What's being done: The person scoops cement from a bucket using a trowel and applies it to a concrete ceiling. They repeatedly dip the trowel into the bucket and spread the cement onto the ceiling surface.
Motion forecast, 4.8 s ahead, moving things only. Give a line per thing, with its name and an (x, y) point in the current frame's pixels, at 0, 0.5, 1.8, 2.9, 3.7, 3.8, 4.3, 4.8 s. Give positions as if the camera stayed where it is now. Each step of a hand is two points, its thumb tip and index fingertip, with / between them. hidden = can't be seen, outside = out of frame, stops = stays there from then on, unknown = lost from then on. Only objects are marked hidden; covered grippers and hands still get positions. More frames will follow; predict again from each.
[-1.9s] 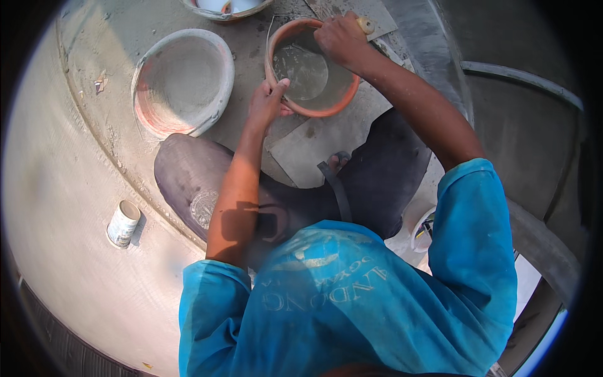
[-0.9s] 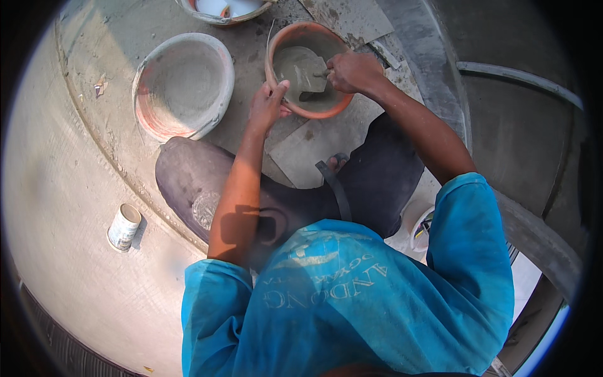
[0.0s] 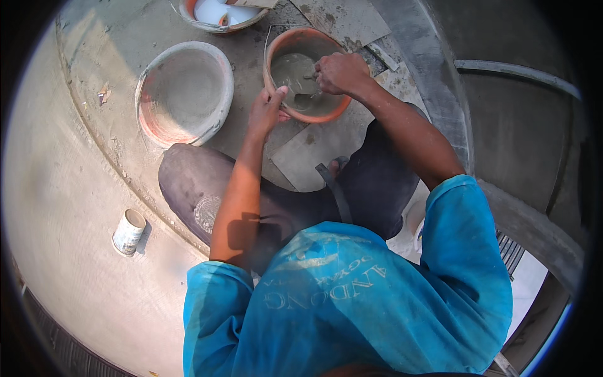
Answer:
metal trowel with wooden handle: (312, 76) (311, 85) (312, 76) (328, 82) (314, 67) (309, 77) (311, 65) (310, 51)
left hand: (285, 89)/(285, 95) (283, 88)/(283, 94) (282, 91)/(282, 98) (288, 87)/(287, 92) (274, 91)/(272, 95) (272, 88)/(272, 93) (275, 86)/(273, 89) (275, 84)/(273, 89)
right hand: (326, 81)/(329, 78) (322, 87)/(323, 83) (328, 82)/(331, 77) (342, 82)/(342, 78) (323, 85)/(324, 83) (320, 95)/(318, 89) (323, 82)/(322, 80) (298, 67)/(302, 64)

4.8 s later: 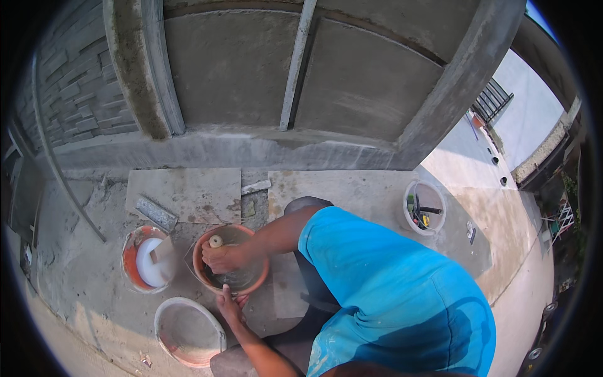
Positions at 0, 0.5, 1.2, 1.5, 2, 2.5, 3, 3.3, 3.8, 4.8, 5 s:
orange bucket of grey cement: (231, 260) (229, 262) (231, 261) (231, 261) (230, 263) (231, 263) (231, 262) (231, 262) (232, 261) (273, 247) (282, 250)
metal trowel with wooden handle: (216, 247) (225, 236) (231, 252) (229, 252) (239, 264) (241, 255) (231, 258) (230, 256) (217, 246) (282, 233) (301, 254)
left hand: (223, 284)/(227, 286) (223, 288)/(226, 289) (225, 287)/(228, 286) (225, 286)/(228, 287) (228, 286)/(231, 287) (228, 284)/(233, 285) (229, 284)/(234, 285) (230, 282)/(235, 285) (234, 281)/(237, 284) (270, 271)/(267, 268) (280, 271)/(276, 266)
right hand: (222, 262)/(222, 258) (233, 249)/(230, 246) (244, 251)/(239, 248) (245, 255)/(242, 250) (246, 256)/(245, 252) (249, 250)/(247, 245) (245, 254)/(244, 251) (243, 249)/(241, 244) (220, 242)/(221, 241) (300, 235)/(300, 228) (312, 250)/(313, 246)

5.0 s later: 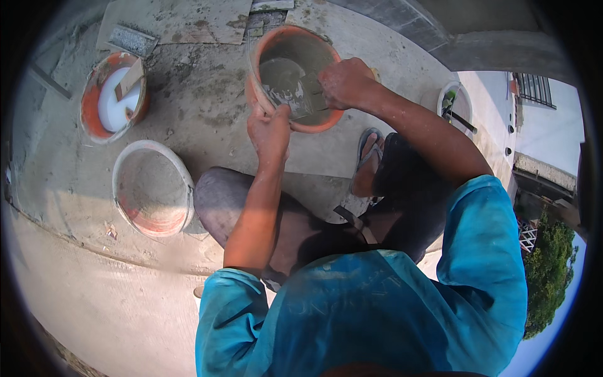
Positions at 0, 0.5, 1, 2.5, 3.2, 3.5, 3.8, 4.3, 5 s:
orange bucket of grey cement: (296, 79) (333, 55) (370, 29) (364, 1) (359, 1) (365, 4) (358, 5) stops
metal trowel with wooden handle: (318, 92) (351, 40) (383, 25) (385, 9) outside outside outside outside outside
left hand: (285, 106)/(281, 99) (322, 89)/(315, 83) (370, 63)/(356, 56) (365, 32)/(358, 27) (361, 30)/(350, 23) (369, 29)/(355, 25) (361, 34)/(347, 29) (363, 32)/(351, 25) (358, 36)/(346, 29)
right hand: (335, 92)/(336, 88) (376, 48)/(373, 45) (402, 34)/(397, 33) (415, 22)/(412, 12) outside outside outside outside outside

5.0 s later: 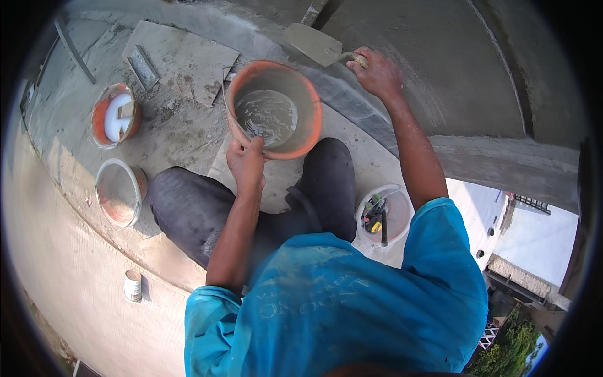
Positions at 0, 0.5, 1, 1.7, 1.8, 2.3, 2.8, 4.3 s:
orange bucket of grey cement: (273, 109) (269, 110) (269, 112) (267, 110) (268, 108) (272, 99) (272, 103) (278, 97)
metal trowel with wooden handle: (325, 49) (315, 58) (316, 54) (311, 110) (307, 122) (303, 103) (399, 29) (471, 15)
right hand: (348, 64)/(356, 54) (333, 75)/(339, 65) (332, 73)/(340, 63) (342, 114)/(347, 102) (332, 125)/(336, 113) (330, 118)/(338, 108) (409, 31)/(410, 38) (470, 8)/(459, 8)

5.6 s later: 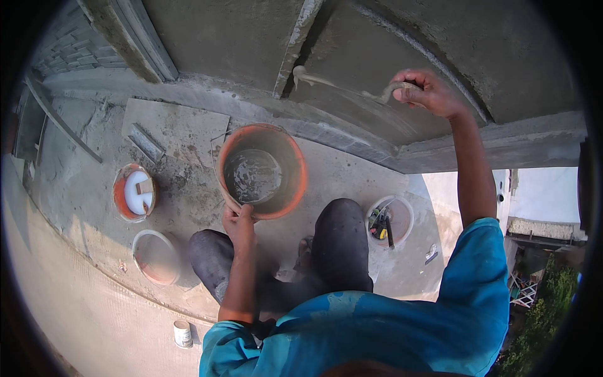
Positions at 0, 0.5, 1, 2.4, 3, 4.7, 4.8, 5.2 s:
orange bucket of grey cement: (262, 172) (300, 164) (374, 50) hidden hidden hidden hidden hidden
metal trowel with wooden handle: (358, 92) (399, 147) (427, 118) hidden hidden hidden hidden hidden
left hand: (247, 203)/(243, 194) (286, 223)/(280, 212) (345, 231)/(289, 171) unknown
right hand: (395, 88)/(396, 84) (453, 153)/(450, 130) (482, 164)/(484, 137) unknown

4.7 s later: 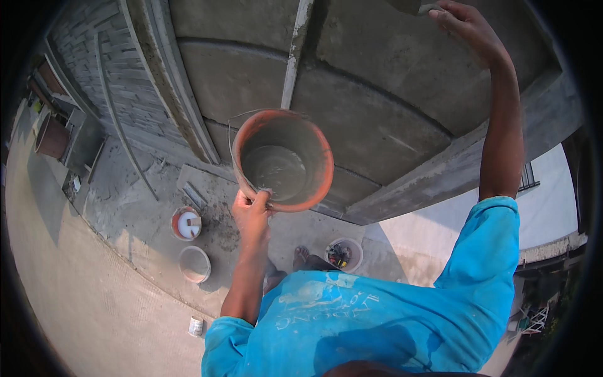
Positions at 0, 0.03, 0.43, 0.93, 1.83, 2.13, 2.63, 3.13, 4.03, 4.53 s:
orange bucket of grey cement: (283, 160) (277, 160) (296, 140) (282, 150) (300, 140) (289, 137) (281, 160) (293, 150) (306, 158) (302, 150)
metal trowel with wooden handle: (415, 8) (390, 19) (317, 159) (359, 63) (317, 161) (329, 132) outside (354, 95) (339, 167) (330, 153)
left hand: (263, 193)/(259, 188) (264, 191)/(259, 186) (288, 177)/(282, 175) (267, 183)/(262, 179) (291, 176)/(286, 176) (275, 174)/(269, 170) (266, 195)/(259, 189) (277, 181)/(272, 176) (295, 188)/(293, 187) (291, 183)/(286, 181)
right hand: (423, 14)/(421, 15) (414, 31)/(416, 31) (341, 161)/(341, 150) (406, 67)/(404, 63) (342, 162)/(343, 149) (371, 140)/(373, 126) outside (402, 90)/(401, 76) (371, 162)/(369, 152) (362, 155)/(361, 144)

